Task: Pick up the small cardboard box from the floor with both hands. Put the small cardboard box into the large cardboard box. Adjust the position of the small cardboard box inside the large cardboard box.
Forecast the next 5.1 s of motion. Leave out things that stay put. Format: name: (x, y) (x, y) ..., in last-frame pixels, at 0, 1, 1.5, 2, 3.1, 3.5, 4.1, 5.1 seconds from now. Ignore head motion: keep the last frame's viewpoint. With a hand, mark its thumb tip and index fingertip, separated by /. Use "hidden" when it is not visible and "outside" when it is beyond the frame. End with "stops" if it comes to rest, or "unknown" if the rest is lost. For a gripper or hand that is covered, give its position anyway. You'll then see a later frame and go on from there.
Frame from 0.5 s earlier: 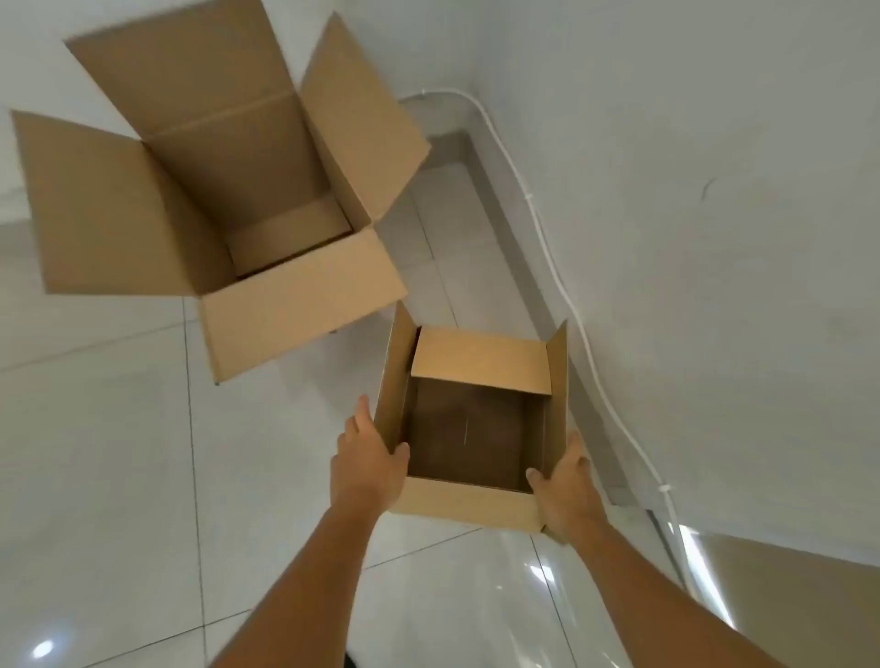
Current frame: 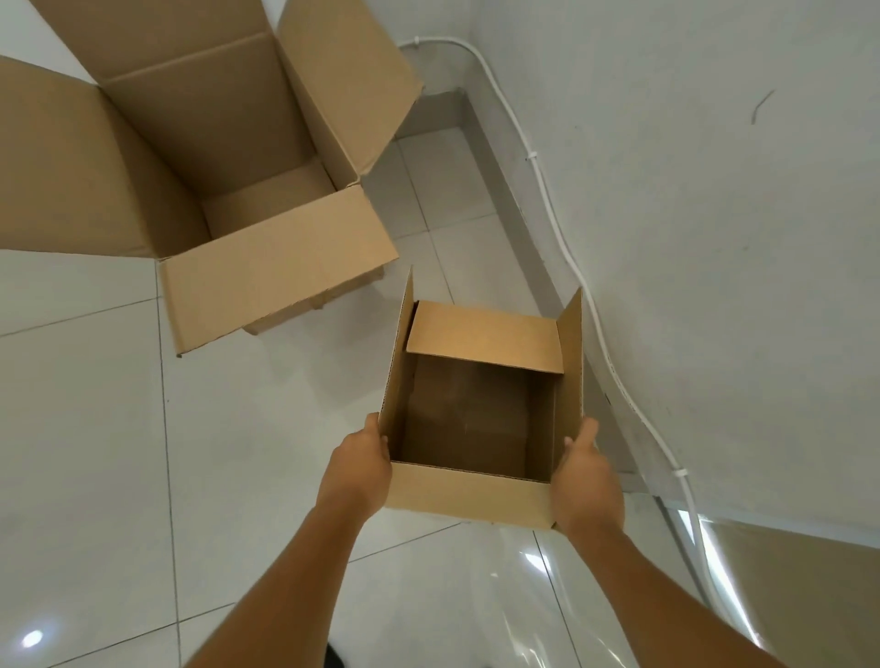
small cardboard box: (480, 413) outside outside (142, 47) (206, 119) (223, 140) (175, 155) outside
large cardboard box: (231, 152) (231, 152) (231, 152) (231, 152) (231, 152) (234, 153) (191, 163) outside
left hand: (379, 430)/(381, 428) outside outside (47, 108)/(63, 133) (174, 209)/(180, 195) (217, 252)/(215, 236) (150, 267)/(158, 270) outside
right hand: (569, 446)/(575, 433) outside outside (248, 14)/(258, 19) (310, 171)/(311, 148) (308, 220)/(328, 214) (247, 238)/(258, 232) outside

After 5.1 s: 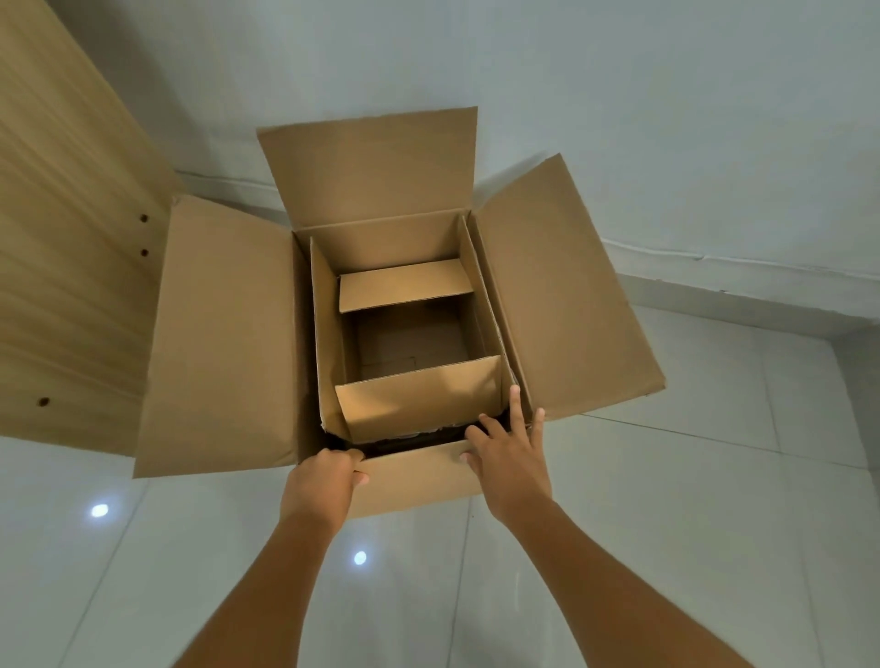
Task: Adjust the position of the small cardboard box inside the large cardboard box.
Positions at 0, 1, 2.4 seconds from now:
small cardboard box: (410, 344) (342, 276) (272, 255)
large cardboard box: (403, 337) (363, 288) (305, 259)
left hand: (364, 465)/(362, 451) (258, 371)/(262, 373) (186, 333)/(182, 334)
right hand: (467, 446)/(469, 438) (362, 396)/(362, 394) (274, 343)/(283, 344)

